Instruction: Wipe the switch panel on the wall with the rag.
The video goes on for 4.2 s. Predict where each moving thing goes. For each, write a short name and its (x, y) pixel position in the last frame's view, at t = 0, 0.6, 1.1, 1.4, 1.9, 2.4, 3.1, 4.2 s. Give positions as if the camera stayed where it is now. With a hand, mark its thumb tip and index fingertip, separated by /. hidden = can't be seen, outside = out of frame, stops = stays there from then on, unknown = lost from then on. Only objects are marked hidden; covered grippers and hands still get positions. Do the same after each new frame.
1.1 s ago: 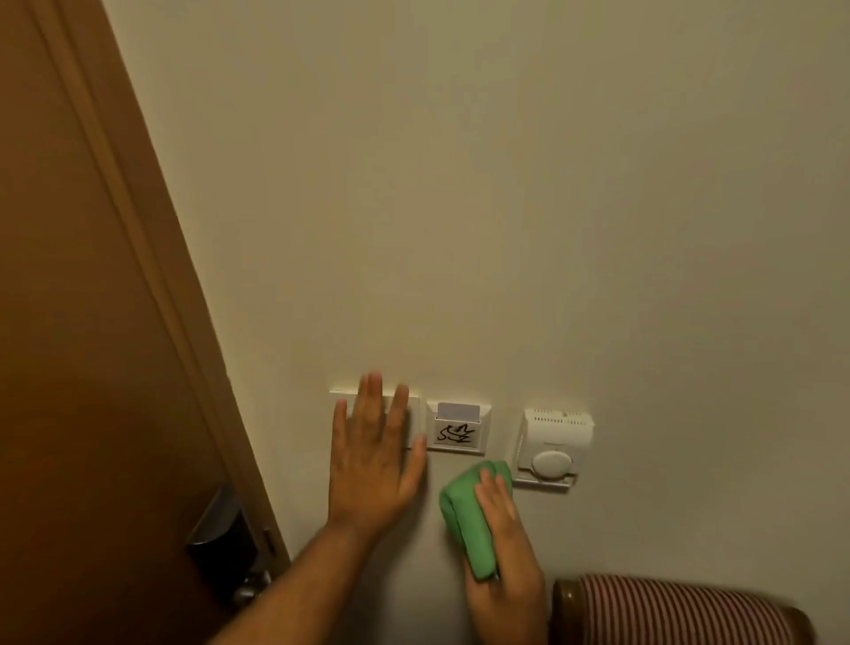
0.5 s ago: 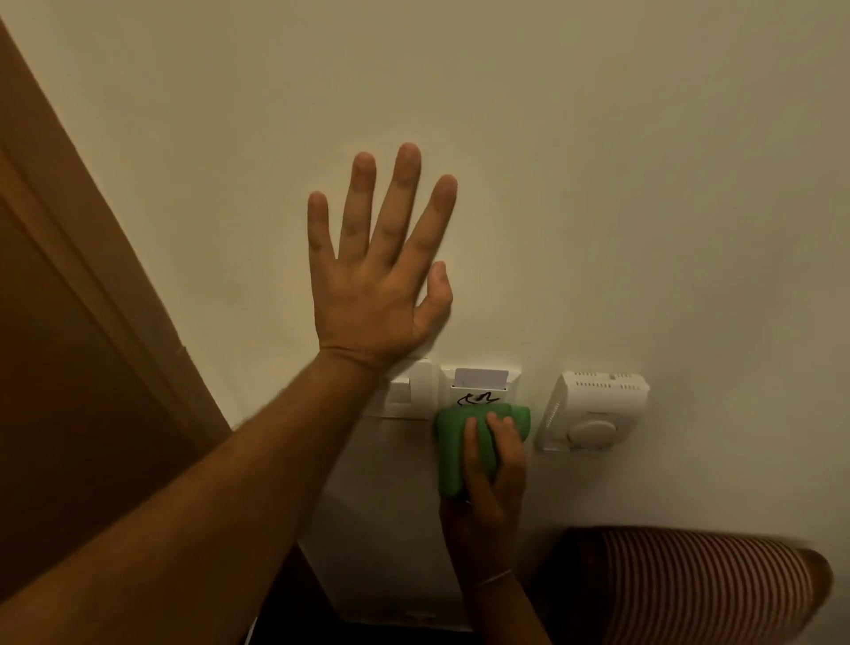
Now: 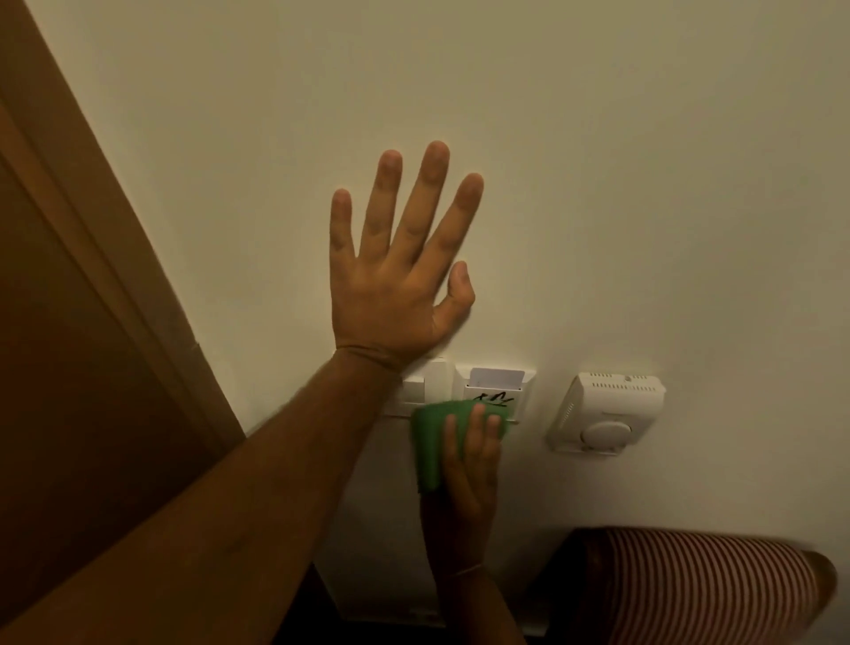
green rag: (452, 438) (458, 436) (470, 434) (438, 427) (446, 425) (457, 425) (482, 426) (449, 424)
left hand: (451, 253)/(448, 172) (443, 249)/(438, 171) (443, 246)/(437, 168) (442, 247)/(434, 172) (441, 246)/(435, 169) (441, 243)/(430, 169) stops
right hand: (442, 453)/(452, 411) (451, 445)/(475, 407) (469, 445)/(486, 406) (434, 445)/(448, 400) (449, 439)/(468, 394) (457, 435)/(479, 398) (476, 437)/(500, 401) (442, 430)/(467, 398)

